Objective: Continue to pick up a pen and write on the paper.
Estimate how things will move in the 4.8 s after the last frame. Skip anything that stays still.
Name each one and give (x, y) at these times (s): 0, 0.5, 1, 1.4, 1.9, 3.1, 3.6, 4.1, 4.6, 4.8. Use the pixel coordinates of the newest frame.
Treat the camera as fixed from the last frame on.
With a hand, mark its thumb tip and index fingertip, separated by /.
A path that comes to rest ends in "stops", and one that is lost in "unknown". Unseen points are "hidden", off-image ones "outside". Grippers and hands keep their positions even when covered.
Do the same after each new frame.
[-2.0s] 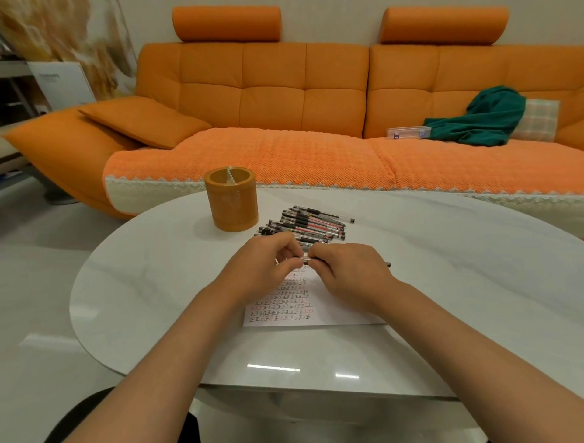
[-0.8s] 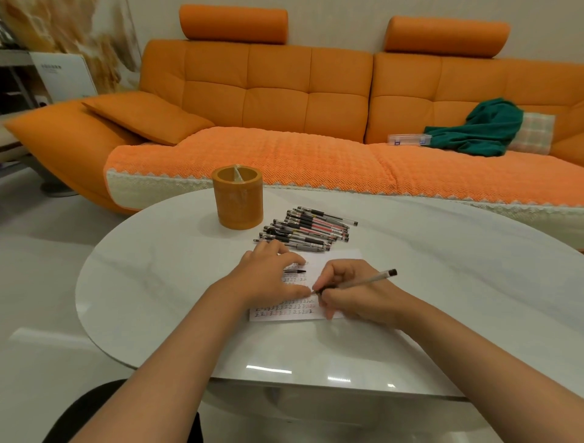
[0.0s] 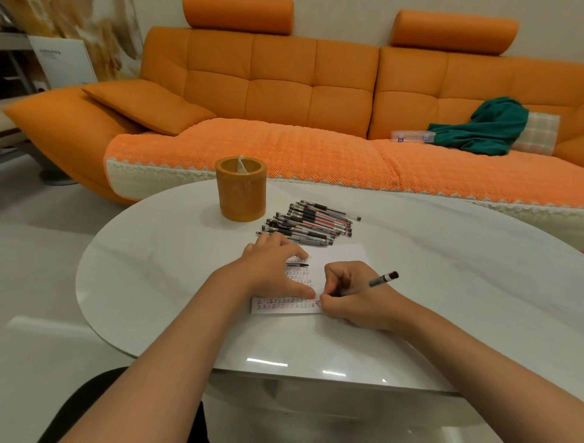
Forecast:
black gel pen with clear barrel: (363, 288) (365, 285) (364, 287) (372, 273) (351, 269) (357, 261) (352, 261) (335, 259) (339, 251) (333, 256)
clear pen cap with black clip: (297, 265) (297, 265) (297, 265) (297, 265) (294, 263) hidden hidden (311, 258) (311, 249) (310, 255)
white paper with handwriting: (317, 280) (317, 280) (317, 280) (317, 280) (317, 280) (319, 282) (320, 294) stops
left hand: (316, 292)/(310, 251) (317, 293)/(309, 250) (317, 293)/(309, 252) (316, 292)/(309, 251) (293, 262)/(294, 249) (305, 274)/(307, 258) (305, 274)/(313, 261) (306, 254)/(311, 256) (301, 242)/(306, 244) (301, 251)/(306, 252)
right hand: (321, 299)/(334, 300) (322, 300)/(335, 302) (321, 301)/(333, 303) (325, 293)/(334, 295) (353, 246)/(328, 234) (312, 260)/(352, 272) (309, 261)/(345, 270) (321, 261)/(316, 254) (325, 252)/(321, 246) (323, 258)/(319, 254)

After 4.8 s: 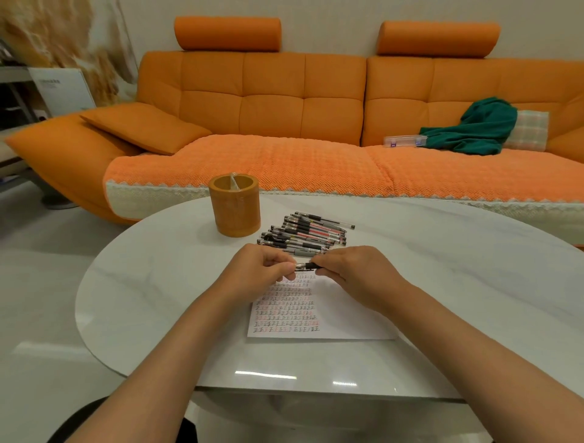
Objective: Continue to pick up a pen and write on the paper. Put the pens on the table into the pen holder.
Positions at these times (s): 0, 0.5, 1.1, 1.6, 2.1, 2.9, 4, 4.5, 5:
black gel pen with clear barrel: (327, 267) (320, 269) (299, 258) (293, 264) stops
clear pen cap with black clip: (304, 267) (302, 264) (279, 257) (276, 262) stops
bunch of red-ink pens: (315, 231) (315, 231) (315, 231) (315, 231) (315, 231) (305, 241) (294, 240) (272, 229) (241, 218)
left hand: (295, 264)/(300, 265) (294, 261)/(300, 257) (280, 250)/(282, 231) (285, 236)/(287, 218) (282, 229)/(291, 214) (272, 230)/(286, 223) (261, 227)/(278, 221) (255, 223)/(260, 211) (230, 192)/(234, 183)
right hand: (317, 270)/(313, 266) (316, 270)/(307, 264) (294, 258)/(291, 252) (312, 228)/(311, 229) (305, 236)/(307, 237) (305, 233)/(304, 232) (306, 218)/(308, 224) (259, 211)/(271, 235) (232, 208)/(227, 226)

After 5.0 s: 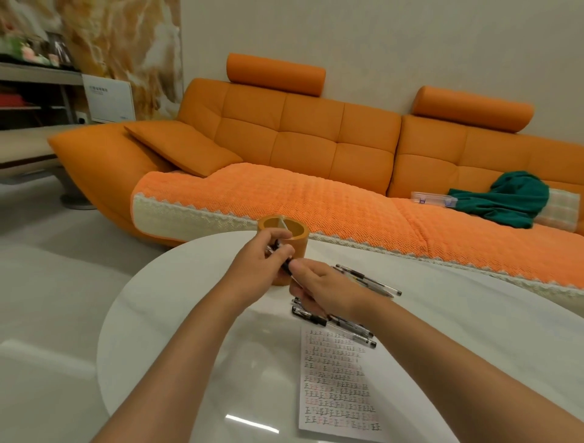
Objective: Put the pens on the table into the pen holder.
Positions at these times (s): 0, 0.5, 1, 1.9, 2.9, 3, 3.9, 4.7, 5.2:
bunch of red-ink pens: (290, 269) (274, 269) (288, 243) (296, 200) (292, 224) (291, 225) (294, 220) stops
large bunch of black pens: (338, 321) (338, 321) (338, 321) (338, 321) (338, 321) (338, 321) (321, 310) (311, 306) (317, 262)
left hand: (290, 243)/(295, 233) (280, 240)/(284, 221) (258, 223)/(260, 209) (290, 248)/(277, 230) (286, 247)/(267, 214) (287, 247)/(265, 213) (312, 313)/(319, 291) (309, 310)/(310, 302) (316, 266)/(315, 246)
right hand: (289, 260)/(283, 281) (267, 265)/(257, 261) (280, 240)/(274, 222) (293, 190)/(294, 183) (288, 216)/(288, 214) (292, 213)/(285, 219) (329, 325)/(323, 303) (314, 309)/(313, 302) (308, 273)/(303, 268)

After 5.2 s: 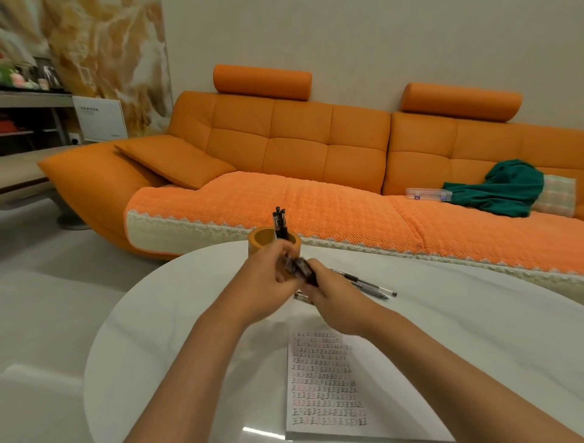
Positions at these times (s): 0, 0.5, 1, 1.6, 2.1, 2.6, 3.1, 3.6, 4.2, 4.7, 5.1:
large bunch of black pens: (303, 270) (297, 285) (305, 200) (274, 218) (267, 228) stops
small bunch of black pens: (325, 297) (325, 297) (325, 297) (325, 297) (325, 297) (325, 297) (330, 299) (321, 306) (313, 271) (304, 205) (278, 210)
left hand: (303, 275)/(301, 254) (297, 255)/(307, 241) (270, 252)/(260, 220) (273, 260)/(254, 226) (263, 242)/(257, 206) (275, 238)/(280, 223) (316, 297)/(322, 269) (312, 303)/(317, 296) (311, 252)/(309, 250) (250, 226)/(253, 214) (256, 244)/(256, 224)
right hand: (296, 282)/(292, 276) (284, 283)/(277, 264) (299, 193)/(301, 177) (263, 215)/(269, 212) (257, 233)/(255, 228) (311, 250)/(303, 253) (332, 309)/(336, 302) (329, 307)/(320, 304) (320, 275)/(312, 285) (303, 200)/(293, 190) (277, 203)/(271, 196)

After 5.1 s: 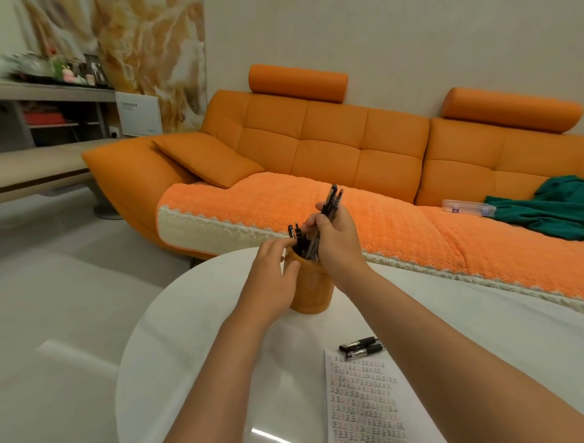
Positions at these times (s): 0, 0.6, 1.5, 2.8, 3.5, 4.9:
small bunch of black pens: (325, 222) (306, 236) (320, 236) (320, 236) (320, 236) hidden
bunch of black and grey pens: (365, 347) (365, 347) (365, 347) (368, 325) (373, 286) (309, 227)
left hand: (295, 255)/(296, 233) (294, 226)/(306, 218) (370, 249)/(378, 247) (368, 330)/(368, 322) (377, 255)/(383, 245) (295, 225)/(310, 210)
right hand: (321, 213)/(314, 205) (299, 239)/(303, 249) (390, 284)/(378, 272) (380, 328)/(368, 319) (363, 287)/(351, 273) (300, 236)/(304, 242)

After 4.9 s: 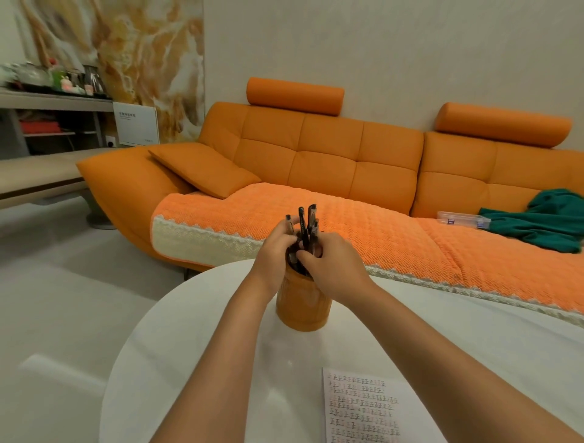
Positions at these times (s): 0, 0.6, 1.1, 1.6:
bunch of black and grey pens: (307, 239) (304, 244) (301, 253) (312, 252)
left hand: (292, 236)/(308, 222) (306, 222)/(304, 209) (294, 225)/(298, 209) (293, 235)/(295, 236)
right hand: (298, 248)/(302, 254) (295, 261)/(304, 251) (303, 259)/(299, 221) (325, 262)/(313, 263)

